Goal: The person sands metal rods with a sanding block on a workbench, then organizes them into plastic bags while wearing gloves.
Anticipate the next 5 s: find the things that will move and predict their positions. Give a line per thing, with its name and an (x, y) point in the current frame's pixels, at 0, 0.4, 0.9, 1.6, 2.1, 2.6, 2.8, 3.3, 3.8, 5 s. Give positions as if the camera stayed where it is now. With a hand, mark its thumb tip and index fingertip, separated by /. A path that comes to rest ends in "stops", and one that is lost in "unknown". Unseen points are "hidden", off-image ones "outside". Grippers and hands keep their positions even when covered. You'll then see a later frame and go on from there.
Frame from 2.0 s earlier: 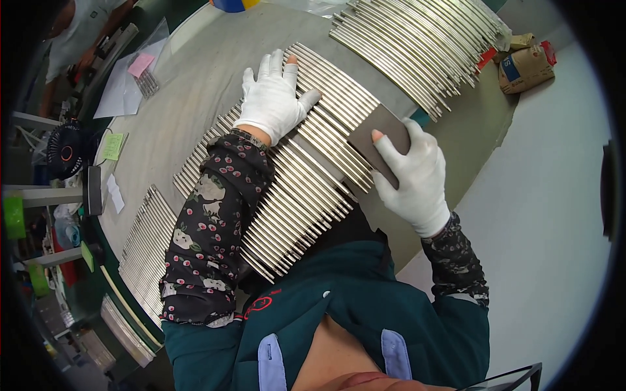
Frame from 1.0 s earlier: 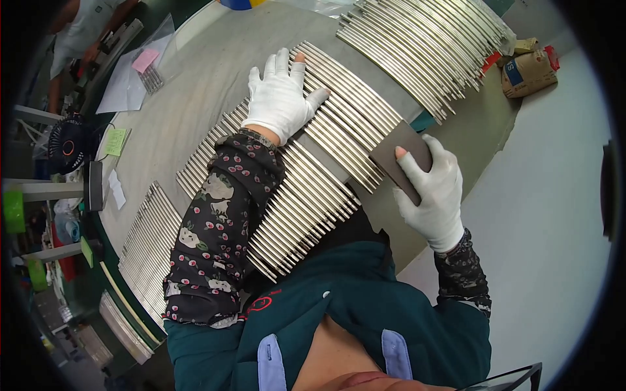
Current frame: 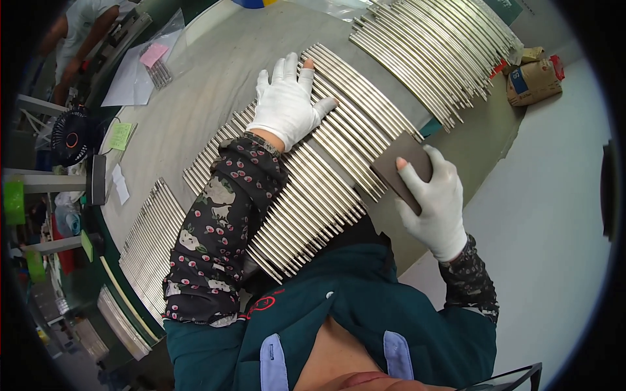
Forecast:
dark brown sanding block: (402, 167) (434, 193) (414, 160) (417, 159) (425, 161) (421, 151) (419, 147) (399, 141) (375, 139) (371, 145)
right hand: (397, 193)/(395, 157) (431, 218)/(432, 184) (413, 192)/(416, 154) (412, 189)/(419, 150) (419, 191)/(428, 153) unknown

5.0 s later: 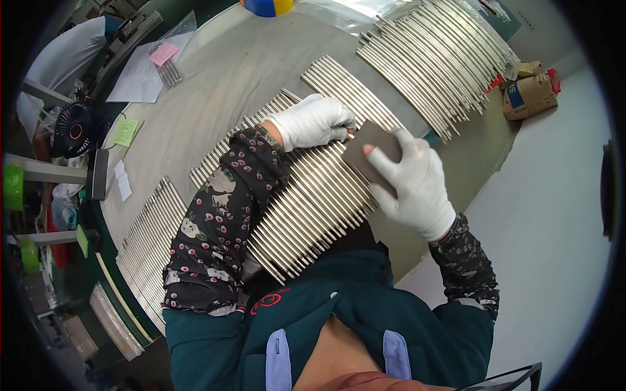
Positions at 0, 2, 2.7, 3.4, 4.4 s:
dark brown sanding block: (373, 154) (411, 195) (408, 200) (414, 202) (382, 147)
left hand: (347, 136)/(349, 130) (328, 131)/(334, 87) unknown
right hand: (388, 172)/(386, 137) (409, 222)/(416, 190) (405, 228)/(410, 197) (409, 230)/(414, 197) (387, 177)/(384, 143)

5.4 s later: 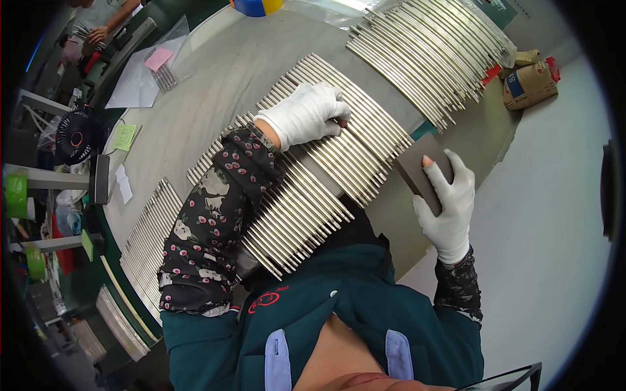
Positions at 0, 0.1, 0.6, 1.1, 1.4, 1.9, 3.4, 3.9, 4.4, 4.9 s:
dark brown sanding block: (424, 169) (424, 169) (408, 159) (383, 145) (413, 126) (439, 144) (414, 183) (431, 188) (413, 205) (409, 209)
row of metal rods: (301, 166) (301, 166) (302, 168) (302, 168) (302, 168) (302, 168) (304, 163) (303, 164) (307, 158) (315, 158)
left hand: (334, 132)/(340, 122) (334, 133)/(341, 124) (339, 142)/(344, 133) (340, 141)/(343, 133) (340, 140)/(343, 132) (337, 139)/(342, 132) (353, 106)/(360, 81) (296, 189)/(313, 135) (308, 185)/(325, 146) (294, 170)/(304, 117)
right hand: (419, 198)/(426, 161) (419, 197)/(426, 161) (404, 191)/(410, 152) (378, 180)/(376, 148) (394, 163)/(395, 130) (426, 171)/(431, 137) (409, 210)/(416, 178) (426, 213)/(436, 182) (410, 231)/(416, 202) unknown

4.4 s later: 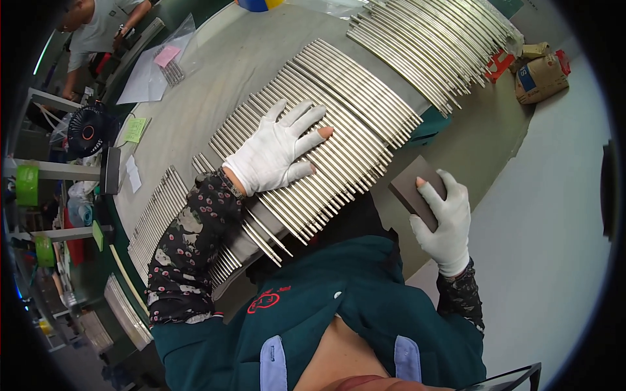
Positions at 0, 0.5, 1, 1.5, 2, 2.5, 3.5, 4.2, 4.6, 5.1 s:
dark brown sanding block: (419, 189) (415, 192) (412, 196) (380, 221) (388, 204) (406, 202) (330, 83) (366, 53) (333, 58) (343, 64)
row of metal rods: (311, 145) (316, 144) (315, 146) (309, 150) (314, 151) (316, 149) (290, 152) (303, 116) stops
left hand: (310, 169)/(327, 130) (295, 153)/(303, 101) (266, 177)/(271, 125) (249, 204)/(252, 147) (252, 189)/(257, 135) (294, 160)/(297, 112) (284, 173)/(283, 127) (169, 270)/(144, 260) (165, 275)/(151, 267) (174, 279)/(158, 271)

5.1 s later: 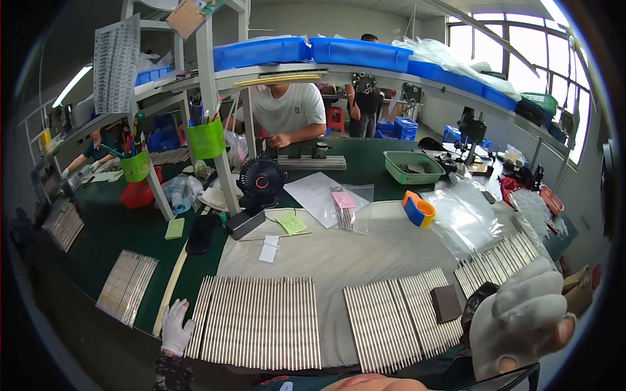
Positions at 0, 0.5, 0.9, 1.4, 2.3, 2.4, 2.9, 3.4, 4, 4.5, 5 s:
dark brown sanding block: (445, 304) (445, 304) (445, 304) (441, 299) (447, 300) (448, 300) (451, 297) (450, 293) (442, 303) stops
left hand: (192, 326)/(185, 308) (180, 317)/(174, 304) (171, 316)/(166, 304) (173, 321)/(166, 307) unknown

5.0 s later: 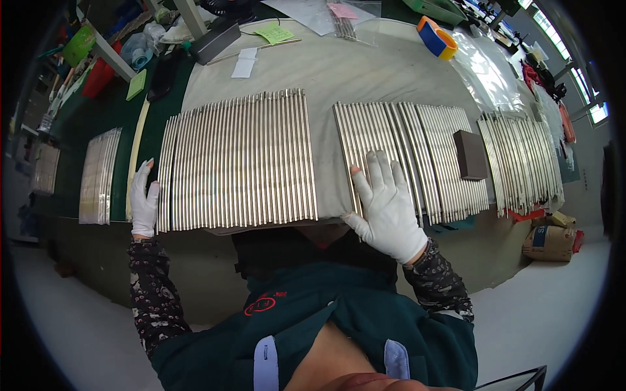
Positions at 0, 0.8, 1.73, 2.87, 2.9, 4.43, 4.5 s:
left hand: (156, 181)/(149, 163) (369, 264)/(382, 207) (396, 250)/(395, 211) (369, 252)/(379, 212) (369, 251)/(379, 210) (360, 252)/(375, 216) (360, 252)/(376, 216)
right hand: (346, 219)/(360, 167) (372, 260)/(386, 207) (398, 243)/(413, 196) (384, 238)/(391, 203) (384, 236)/(391, 201) stops

